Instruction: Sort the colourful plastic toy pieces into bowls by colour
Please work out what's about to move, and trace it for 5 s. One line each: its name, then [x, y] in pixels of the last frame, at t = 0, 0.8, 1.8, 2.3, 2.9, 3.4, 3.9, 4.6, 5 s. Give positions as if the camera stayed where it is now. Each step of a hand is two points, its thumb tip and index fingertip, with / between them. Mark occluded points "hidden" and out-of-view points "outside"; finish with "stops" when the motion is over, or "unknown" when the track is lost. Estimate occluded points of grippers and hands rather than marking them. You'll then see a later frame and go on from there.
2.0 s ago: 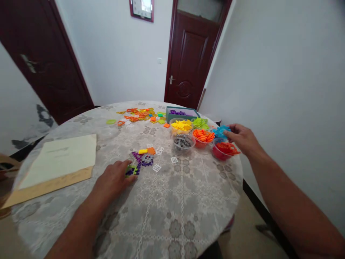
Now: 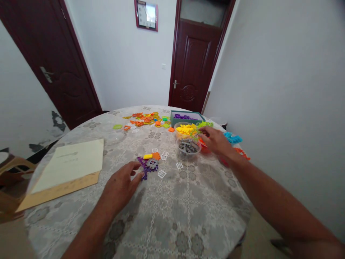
white lattice square: [162, 174] [162, 174] [166, 175] [180, 166] [182, 168] [183, 170] [176, 171] [138, 165] [137, 165]
white lattice square: [180, 165] [180, 165] [180, 166] [180, 167] [182, 168] [183, 170] [175, 171] [137, 165] [136, 165]
left hand: [142, 173]/[141, 168] [137, 183]/[137, 179] [134, 184]/[135, 180] [131, 179]/[134, 176] [137, 178]/[138, 175] [151, 182]/[154, 178] [158, 181]/[159, 174] [138, 164]/[139, 164] [137, 165]/[138, 164]
right hand: [201, 136]/[198, 131] [207, 125]/[203, 124] [165, 178]/[163, 174] [181, 171]/[180, 169] [182, 171]/[183, 169] [183, 173]/[184, 170] [174, 175]/[173, 171] [164, 160]/[162, 154] [167, 161]/[165, 157]

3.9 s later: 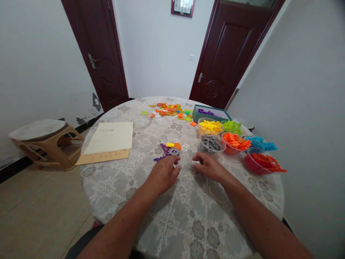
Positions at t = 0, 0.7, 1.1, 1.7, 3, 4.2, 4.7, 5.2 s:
white lattice square: [196, 163] [163, 149] [162, 149] [168, 156] [163, 155] stops
white lattice square: [196, 163] [162, 149] [162, 148] [168, 156] [163, 154] [163, 152] stops
white lattice square: [184, 150] [184, 148] [187, 149] [172, 153] [168, 154] [166, 152] stops
left hand: [179, 167]/[181, 161] [163, 148]/[163, 148] [162, 148]/[163, 148] [171, 153]/[171, 151] [167, 155]/[167, 150] stops
right hand: [194, 166]/[193, 162] [183, 150]/[182, 144] [187, 151]/[185, 147] [171, 155]/[167, 154] [169, 155]/[163, 151] [164, 156]/[163, 151] [165, 156]/[165, 151] [167, 156]/[165, 153]

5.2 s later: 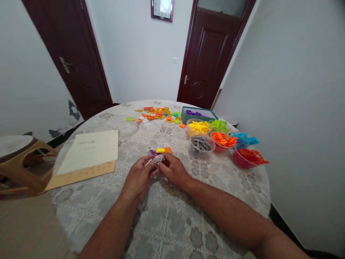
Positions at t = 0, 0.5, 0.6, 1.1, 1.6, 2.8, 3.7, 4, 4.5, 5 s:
white lattice square: [155, 160] [155, 164] [155, 165] [155, 158] [158, 118] hidden hidden hidden hidden hidden
white lattice square: [155, 160] [155, 164] [155, 165] [155, 158] [158, 118] hidden hidden hidden hidden hidden
white lattice square: [158, 159] [156, 163] [156, 163] [155, 158] [158, 118] hidden hidden hidden hidden hidden
yellow toy piece: [160, 150] [160, 150] [160, 150] [160, 150] [160, 150] [161, 153] [191, 120] hidden hidden hidden
orange square toy piece: [168, 150] [168, 150] [168, 150] [168, 150] [168, 150] [168, 150] [168, 150] [168, 150] [164, 156] [196, 135]
left hand: [159, 160]/[158, 157] [155, 163]/[155, 153] [155, 163]/[156, 153] [147, 155]/[152, 153] [141, 163]/[144, 157] [152, 170]/[152, 163] [152, 172]/[153, 166] [153, 169]/[153, 164] [162, 175]/[158, 165] [159, 172]/[156, 166]
right hand: [159, 164]/[157, 161] [158, 165]/[154, 161] [157, 167]/[152, 161] [158, 161]/[156, 161] [164, 118]/[162, 115] [168, 159]/[169, 154] [195, 121]/[195, 120] [184, 130]/[181, 128] [170, 162]/[169, 155] [202, 138]/[199, 134]

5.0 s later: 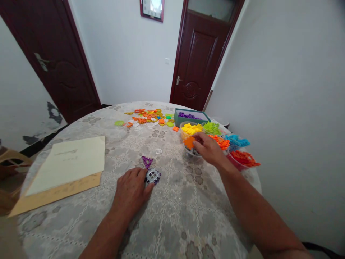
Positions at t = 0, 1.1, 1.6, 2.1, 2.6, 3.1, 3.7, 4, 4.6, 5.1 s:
grey toothed square piece: [153, 176] [153, 176] [152, 175] [188, 147] [191, 148] hidden hidden hidden hidden hidden
dark purple toothed frame pieces: [153, 180] [153, 180] [153, 180] [153, 180] [140, 173] [149, 178] [159, 179] [154, 181] [165, 173] [168, 167]
left hand: [151, 183]/[148, 175] [151, 182]/[149, 173] [152, 183]/[149, 172] [151, 183]/[149, 170] [142, 178]/[143, 167] [146, 181]/[151, 174] [145, 179]/[145, 165] [152, 183]/[154, 165] [151, 169]/[148, 158] [150, 163]/[151, 163]
right hand: [196, 144]/[193, 139] [198, 153]/[193, 151] [158, 176]/[154, 167] [187, 149]/[184, 147] [195, 151]/[190, 147] [158, 182]/[152, 171] [159, 178]/[157, 176] [156, 183]/[155, 178] [166, 174]/[162, 172] [167, 167]/[164, 166]

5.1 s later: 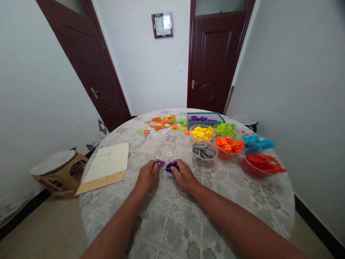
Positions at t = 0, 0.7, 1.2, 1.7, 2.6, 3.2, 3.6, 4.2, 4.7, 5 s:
dark purple toothed frame pieces: [171, 168] [175, 167] [175, 166] [176, 166] [172, 165] [159, 165] [169, 162] [171, 158] [160, 158] [150, 161]
purple triangle piece: [160, 163] [166, 170] hidden hidden hidden hidden hidden [170, 158] [168, 159] [164, 154]
left hand: [159, 164]/[161, 164] [164, 167]/[167, 168] [168, 169]/[167, 167] [168, 169]/[167, 169] [159, 155]/[164, 161] [157, 156]/[163, 160] [170, 162]/[172, 162] [169, 162]/[171, 161] [138, 155]/[143, 154] [141, 155]/[145, 154]
right hand: [173, 167]/[171, 167] [172, 168]/[170, 158] [170, 169]/[168, 164] [170, 168]/[168, 163] [172, 167]/[170, 164] [171, 166]/[171, 164] [173, 163]/[172, 162] [174, 163]/[173, 161] [174, 153]/[175, 153] [176, 158]/[175, 153]

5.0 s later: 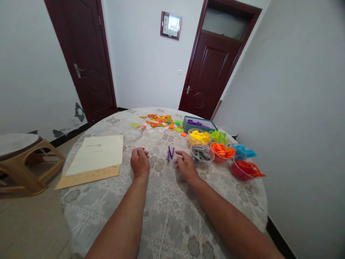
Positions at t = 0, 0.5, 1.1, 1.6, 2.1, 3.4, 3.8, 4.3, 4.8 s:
clear plastic bowl: [202, 154] [202, 153] [180, 163] [164, 155] [196, 141] [203, 159] stops
heap of grey toy pieces: [202, 153] [201, 152] [181, 159] [163, 159] [171, 156] [176, 161] stops
left hand: [142, 150]/[145, 150] [145, 150]/[148, 149] [145, 149]/[148, 149] [146, 148]/[151, 149] [167, 156]/[165, 149] [163, 159]/[163, 157] [159, 157]/[159, 154] stops
right hand: [178, 157]/[176, 153] [206, 164]/[202, 161] [190, 165]/[188, 167] [177, 159]/[177, 159] [197, 150]/[199, 150] [212, 168]/[208, 162] [222, 161]/[220, 157] [214, 170]/[208, 164] [234, 171]/[230, 162]

